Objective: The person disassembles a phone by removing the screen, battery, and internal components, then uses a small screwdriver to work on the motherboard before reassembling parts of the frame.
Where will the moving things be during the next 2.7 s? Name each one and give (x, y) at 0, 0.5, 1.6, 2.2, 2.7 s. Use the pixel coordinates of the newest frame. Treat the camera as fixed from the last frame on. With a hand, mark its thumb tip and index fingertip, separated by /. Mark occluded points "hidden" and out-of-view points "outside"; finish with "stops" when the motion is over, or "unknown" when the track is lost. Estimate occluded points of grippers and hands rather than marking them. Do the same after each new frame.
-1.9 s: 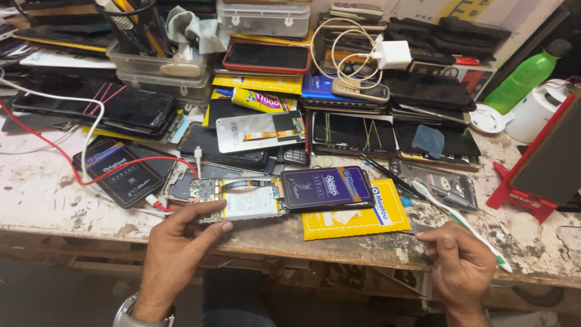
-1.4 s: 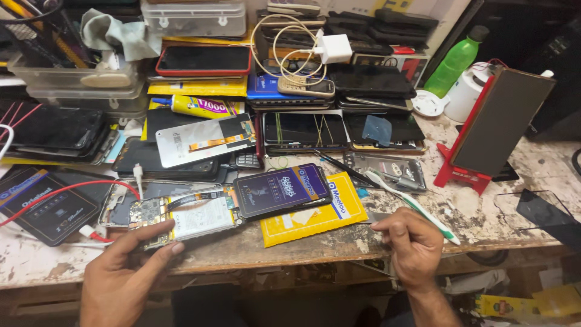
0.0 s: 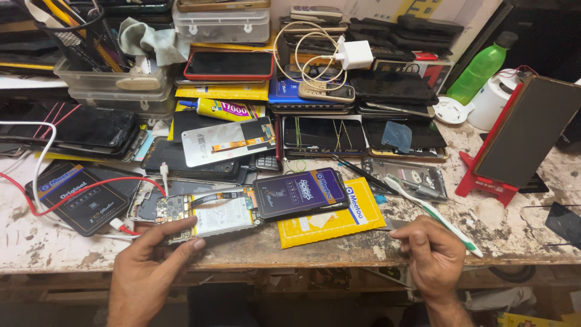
right hand: (417, 232)/(398, 233) (413, 227)/(398, 232) (423, 217)/(409, 221) (426, 221)/(412, 227) (415, 223)/(401, 228)

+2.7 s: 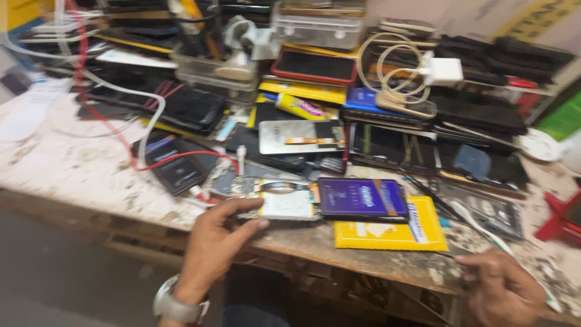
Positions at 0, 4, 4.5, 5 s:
thin metal pry tool: (456, 254) (470, 260) stops
right hand: (489, 258)/(469, 260) outside outside outside

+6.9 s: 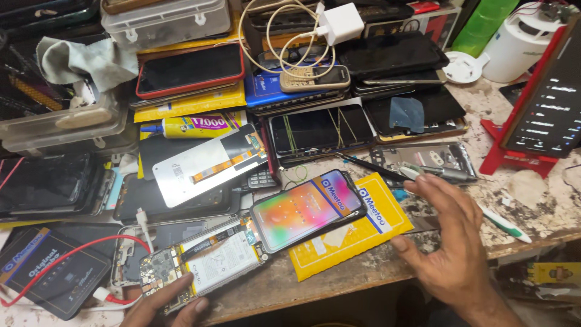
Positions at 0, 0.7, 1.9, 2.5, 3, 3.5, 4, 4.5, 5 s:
opened phone chassis with exposed battery: (205, 263) (205, 262) (195, 270) (198, 264) (197, 264) (196, 264) (197, 267) (201, 262) (197, 262)
left hand: (201, 299)/(187, 280) (197, 300)/(184, 278) (151, 302)/(108, 261) (156, 294)/(118, 257) (156, 295)/(115, 258) (154, 295)/(115, 259) (153, 295)/(114, 259) (162, 290)/(120, 255) (158, 292)/(116, 258)
right hand: (391, 236)/(421, 181) (296, 284)/(301, 192) (345, 296)/(356, 227) (360, 295)/(375, 228) (358, 299)/(373, 229) (278, 308)/(267, 220) (264, 301)/(247, 210) (366, 227)/(373, 185) (397, 214)/(407, 183)

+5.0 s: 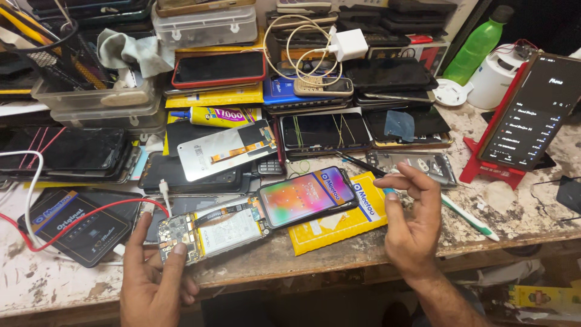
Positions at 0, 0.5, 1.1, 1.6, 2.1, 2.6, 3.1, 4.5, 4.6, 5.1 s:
left hand: (180, 250)/(145, 218) (186, 246)/(152, 210) (185, 241)/(164, 207) (181, 243)/(169, 212) (182, 243)/(172, 214) (183, 243)/(173, 213) (185, 243)/(171, 213) (186, 243)/(175, 219) stops
right hand: (392, 196)/(402, 168) (384, 198)/(398, 180) (228, 273)/(235, 217) (218, 260)/(226, 229) (221, 259)/(231, 228) stops

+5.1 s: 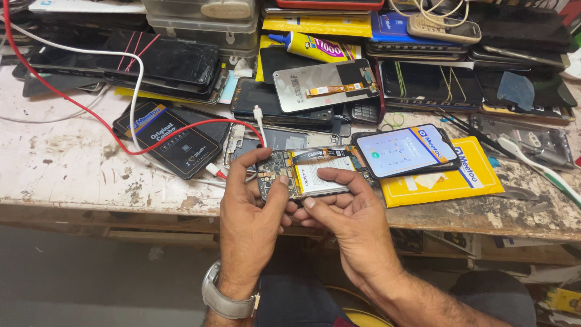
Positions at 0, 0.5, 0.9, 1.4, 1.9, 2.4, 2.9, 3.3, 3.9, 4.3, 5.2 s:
opened phone chassis with exposed battery: (311, 173) (307, 172) (304, 173) (304, 174) (305, 175) (305, 176) (305, 177) (307, 177) (312, 171) (316, 163) (310, 159)
replacement phone screen with printed film: (406, 150) (406, 150) (406, 150) (406, 150) (406, 150) (406, 150) (406, 150) (406, 150) (406, 150) (408, 143) (407, 137)
left hand: (284, 178)/(268, 153) (280, 180)/(264, 154) (281, 181)/(265, 158) (280, 181)/(265, 158) (280, 182)/(265, 159) (280, 183)/(265, 160) (282, 184)/(265, 160) (282, 184)/(265, 161) (282, 182)/(270, 163) (295, 194)/(287, 167) (288, 181)/(283, 165)

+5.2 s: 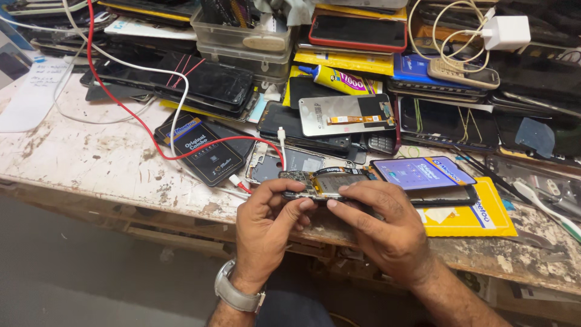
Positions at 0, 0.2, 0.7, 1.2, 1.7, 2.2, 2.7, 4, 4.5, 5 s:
opened phone chassis with exposed battery: (327, 183) (327, 185) (329, 186) (329, 185) (329, 187) (331, 187) (327, 195) (314, 207) stops
left hand: (304, 201)/(301, 186) (306, 203)/(303, 189) (308, 207)/(303, 192) (309, 208)/(303, 193) (307, 208)/(302, 194) (310, 217)/(297, 192) (309, 223)/(291, 191) (299, 226)/(283, 206) stops
right hand: (355, 222)/(333, 203) (353, 224)/(333, 204) (357, 226)/(334, 208) (352, 227)/(334, 208) (348, 228)/(335, 208) (348, 221)/(345, 201) (350, 229)/(343, 205) (395, 216)/(446, 146) (395, 229)/(434, 158) (409, 222)/(484, 151)

